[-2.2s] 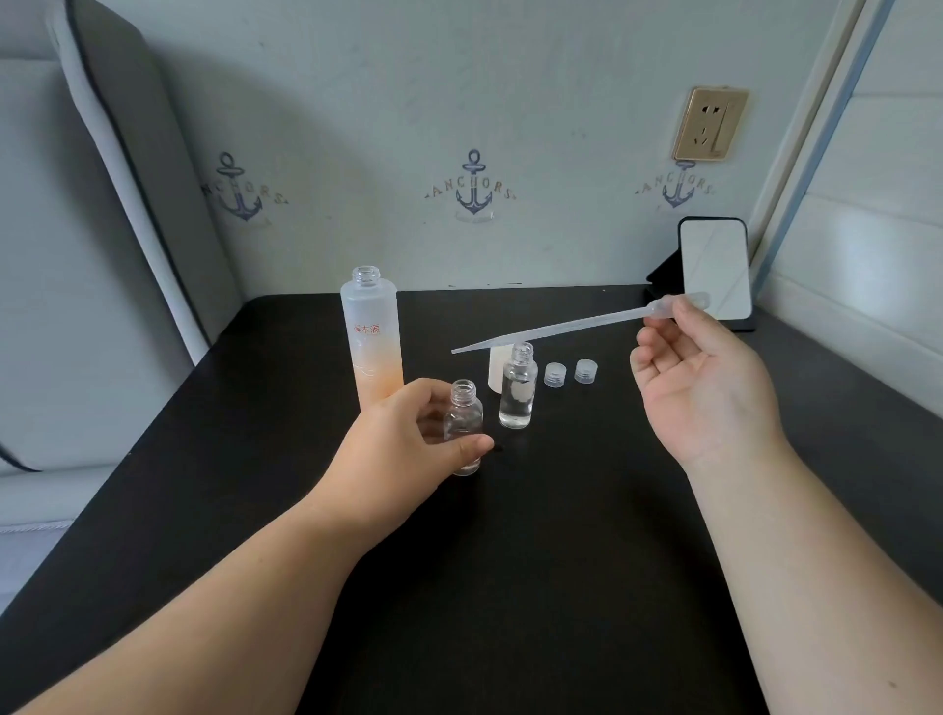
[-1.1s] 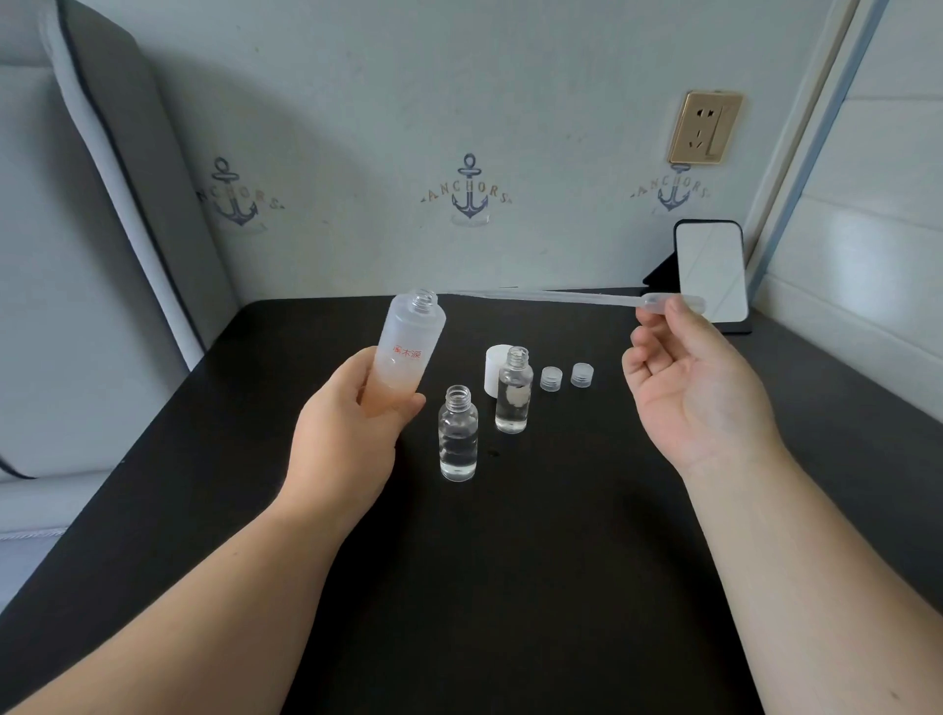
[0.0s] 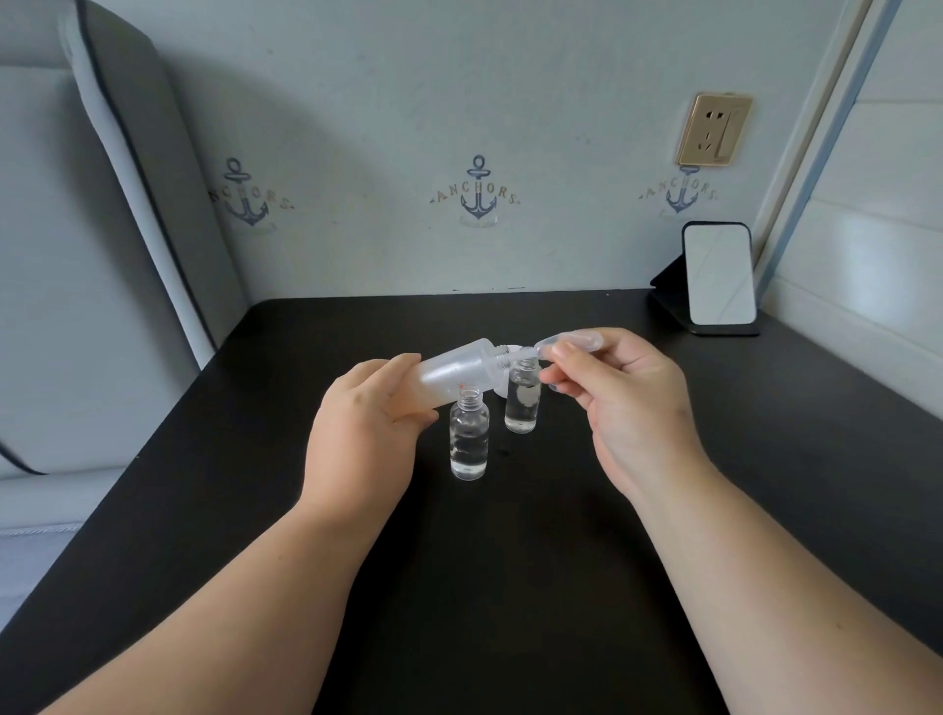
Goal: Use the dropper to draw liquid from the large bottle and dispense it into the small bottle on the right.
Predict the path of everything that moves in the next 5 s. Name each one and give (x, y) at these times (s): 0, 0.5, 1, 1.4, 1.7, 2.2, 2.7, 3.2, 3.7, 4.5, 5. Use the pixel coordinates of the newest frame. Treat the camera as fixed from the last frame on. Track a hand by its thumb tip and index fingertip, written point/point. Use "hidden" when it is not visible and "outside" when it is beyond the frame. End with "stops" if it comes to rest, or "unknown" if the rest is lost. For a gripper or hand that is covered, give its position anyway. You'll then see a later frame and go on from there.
clear plastic dropper: (504, 358) (526, 348) (574, 297) (568, 296) (578, 324) (586, 339) (590, 342) (593, 343) (588, 344) (578, 332) (575, 333)
large frosted orange bottle: (436, 379) (434, 380) (418, 362) (405, 351) (394, 359) stops
left hand: (423, 411)/(413, 355) (423, 409)/(410, 355) (410, 393)/(397, 350) (419, 382)/(402, 362) (421, 381)/(391, 359) (411, 418)/(418, 369) (492, 439)/(477, 410) (496, 439)/(491, 421) (493, 438)/(485, 428) (499, 450)/(469, 421) (411, 372)/(348, 320)
right hand: (558, 350)/(557, 347) (587, 337)/(584, 334) (658, 284)/(655, 283) (652, 282)/(650, 281) (653, 303)/(646, 301) (656, 307)/(653, 311) (660, 302)/(660, 307) (665, 298)/(667, 301) (656, 305)/(661, 302) (650, 300)/(649, 301) (658, 326)/(651, 322)

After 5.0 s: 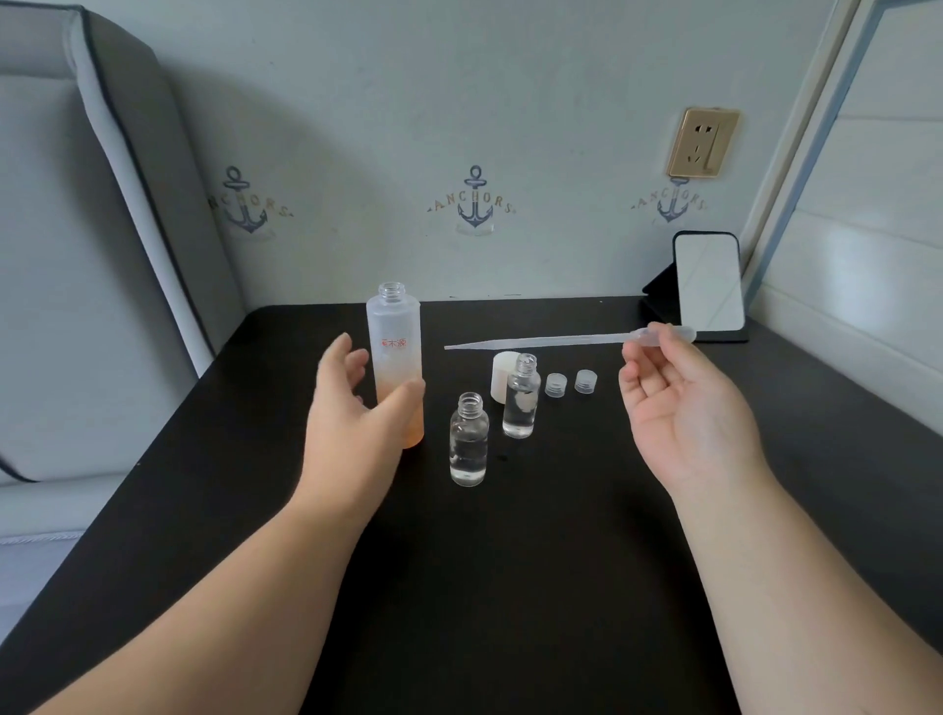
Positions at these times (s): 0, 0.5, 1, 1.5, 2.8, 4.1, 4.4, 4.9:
clear plastic dropper: (572, 341) (578, 311) (588, 320) (543, 347) (548, 346) (594, 358) (592, 358) (605, 354)
large frosted orange bottle: (396, 364) (411, 361) (416, 366) (428, 380) (427, 381) (365, 361) stops
left hand: (413, 378)/(350, 328) (424, 390)/(420, 358) (415, 397)/(404, 351) (417, 411)/(408, 356) (416, 409)/(401, 354) (378, 398)/(359, 345) (496, 453)/(470, 403) (489, 451)/(486, 411)
right hand: (652, 334)/(646, 329) (670, 319)/(661, 317) (670, 317)/(674, 318) (604, 338)/(606, 328) (618, 336)/(612, 326) (670, 327)/(665, 333) (669, 323)/(668, 331) (676, 319)/(680, 314)

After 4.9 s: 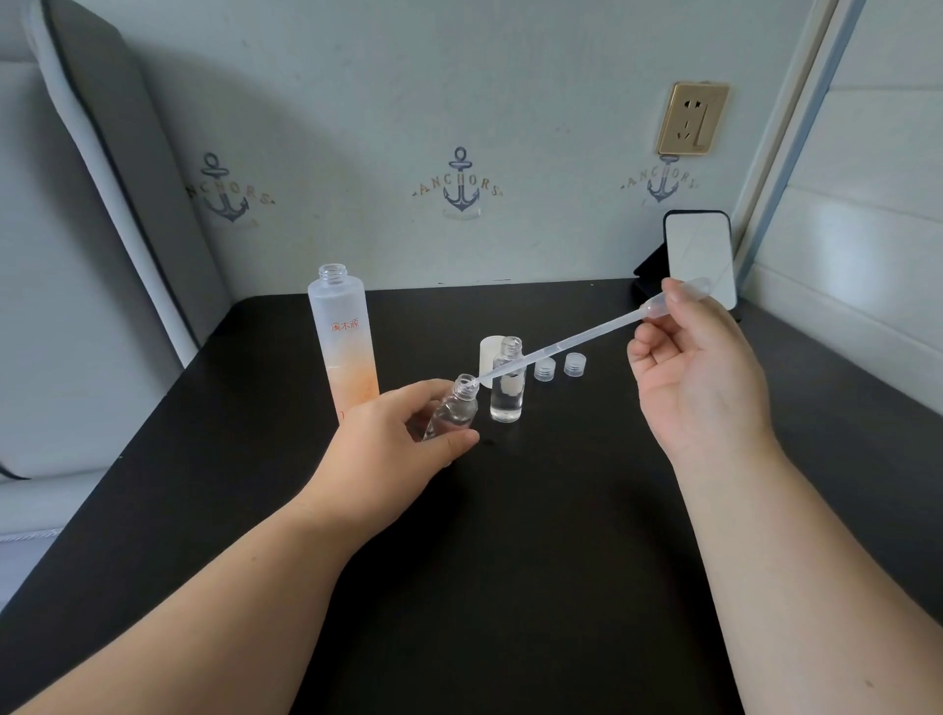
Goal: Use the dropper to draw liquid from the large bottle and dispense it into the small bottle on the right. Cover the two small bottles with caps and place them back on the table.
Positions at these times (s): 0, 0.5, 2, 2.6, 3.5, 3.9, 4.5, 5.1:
clear plastic dropper: (589, 335) (585, 336) (578, 331) (578, 332) (579, 344) (535, 407) (500, 509) (504, 520)
left hand: (473, 435)/(469, 395) (471, 435)/(467, 389) (471, 432)/(464, 404) (470, 435)/(461, 403) (429, 444)/(437, 394) (326, 394)/(358, 364) (371, 367)/(379, 350) (441, 410)/(414, 357)
right hand: (660, 297)/(663, 291) (655, 299)/(662, 299) (654, 301)/(652, 293) (652, 304)/(654, 295) (651, 315)/(657, 319) (614, 366)/(617, 348) (585, 497)/(576, 466) (575, 533)/(553, 486)

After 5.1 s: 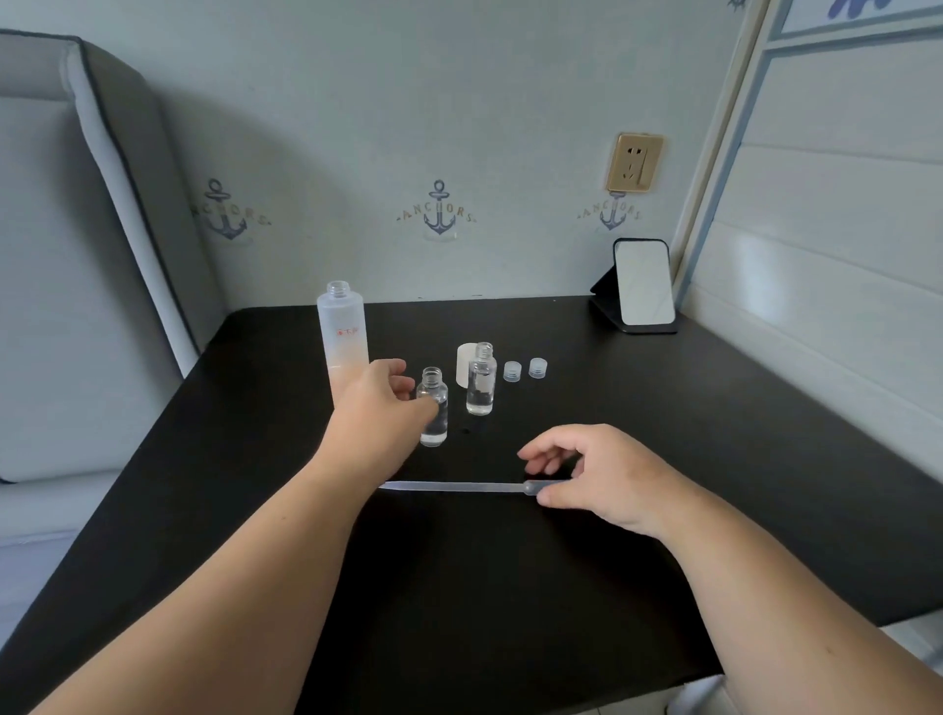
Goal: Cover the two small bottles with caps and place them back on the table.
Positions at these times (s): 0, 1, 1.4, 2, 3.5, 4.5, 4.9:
clear plastic dropper: (479, 486) (481, 512) stops
small clear bottle: (433, 408) (432, 402) (436, 402) (446, 403) (453, 410) stops
small translucent cap: (511, 372) (520, 377) (529, 384) (480, 369) (476, 386) stops
left hand: (426, 403)/(402, 359) (440, 409)/(430, 388) (446, 411)/(431, 387) (466, 416)/(464, 391) (467, 420)/(474, 399) stops
right hand: (536, 499)/(518, 461) (517, 378)/(507, 360) (531, 382)/(530, 377) (484, 359)/(478, 347) (474, 387)/(467, 364) (471, 386)/(470, 378) (467, 391)/(465, 377)

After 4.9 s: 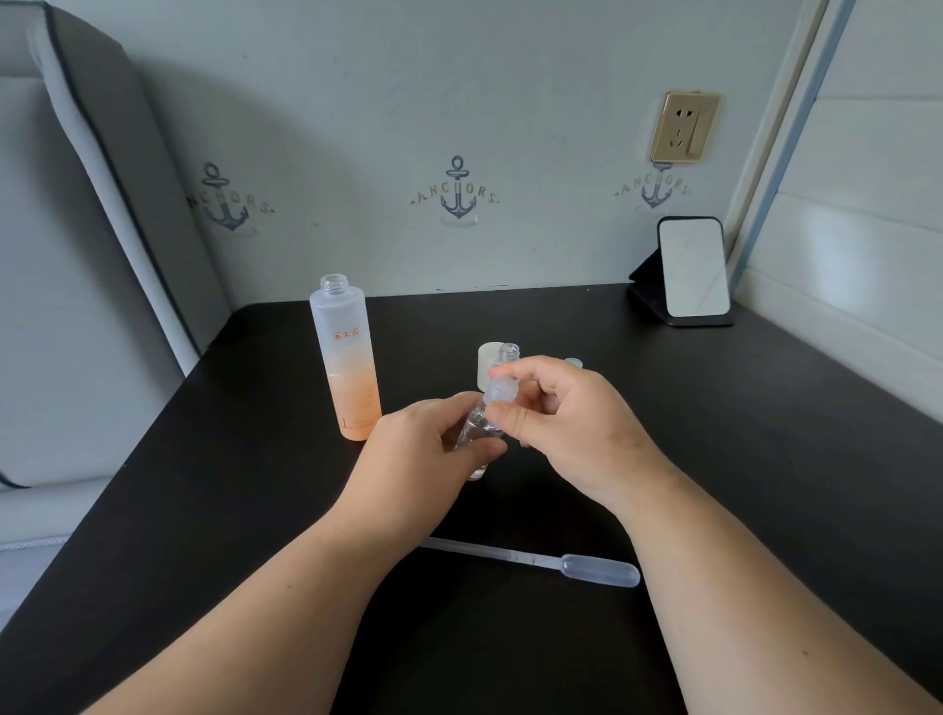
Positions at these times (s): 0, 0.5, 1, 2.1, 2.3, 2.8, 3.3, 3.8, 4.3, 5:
small clear bottle: (479, 427) (553, 392) (547, 390) (557, 391) stops
small clear bottle: (508, 357) (508, 357) (508, 357) (508, 357) (508, 357) (508, 357) (537, 389) (532, 411) (503, 430) (507, 428)
small translucent cap: (501, 391) (571, 347) (553, 350) stops
small translucent cap: (573, 364) hidden hidden (572, 374) (583, 381) (590, 384) (596, 384) (548, 361) (512, 383) (516, 394)
left hand: (498, 434)/(504, 407) (459, 395)/(450, 373) (453, 408)/(447, 382) (461, 413)/(447, 379) (466, 417)/(454, 381) (489, 419)/(461, 376) (524, 392)/(485, 363) (519, 414)/(503, 402) (511, 435)/(508, 420) (518, 442)/(509, 441)
right hand: (489, 405)/(486, 386) (563, 357)/(555, 347) (553, 360)/(548, 335) (583, 379)/(553, 360) (592, 373)/(571, 366) (599, 387)/(592, 365) (602, 383)/(600, 367) (553, 354)/(546, 333) (518, 384)/(498, 354) (528, 388)/(511, 367)

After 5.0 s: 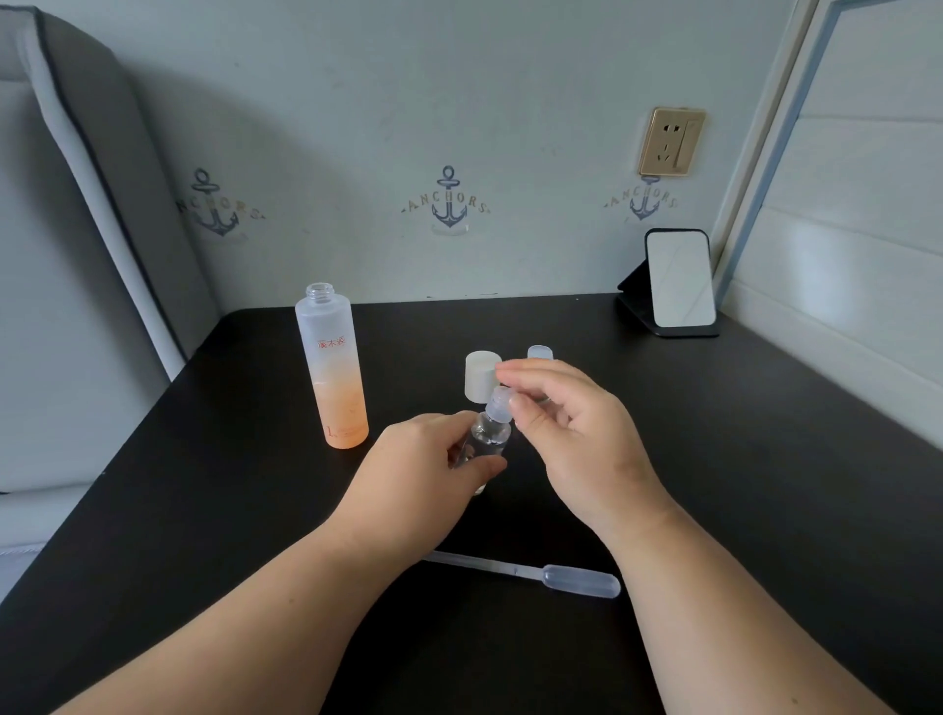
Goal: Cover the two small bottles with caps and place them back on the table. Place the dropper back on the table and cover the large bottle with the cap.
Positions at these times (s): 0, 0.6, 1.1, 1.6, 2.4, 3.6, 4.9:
clear plastic dropper: (501, 568) (501, 568) (501, 568) (501, 568) (501, 568) (501, 568) (544, 406)
small clear bottle: (485, 441) (486, 443) (489, 442) (490, 443) (489, 441) (490, 407) (490, 407)
small translucent cap: (501, 404) (504, 405) (508, 405) (509, 407) (502, 406) (493, 366) (493, 366)
left hand: (502, 452)/(493, 451) (502, 455)/(504, 443) (504, 456)/(497, 461) (506, 455)/(500, 456) (504, 453)/(499, 448) (433, 418)/(424, 411) (385, 430)/(403, 444)
right hand: (512, 398)/(496, 377) (508, 405)/(498, 381) (502, 410)/(495, 377) (503, 409)/(498, 385) (515, 394)/(509, 373) (513, 429)/(511, 439) (573, 468)/(550, 454)

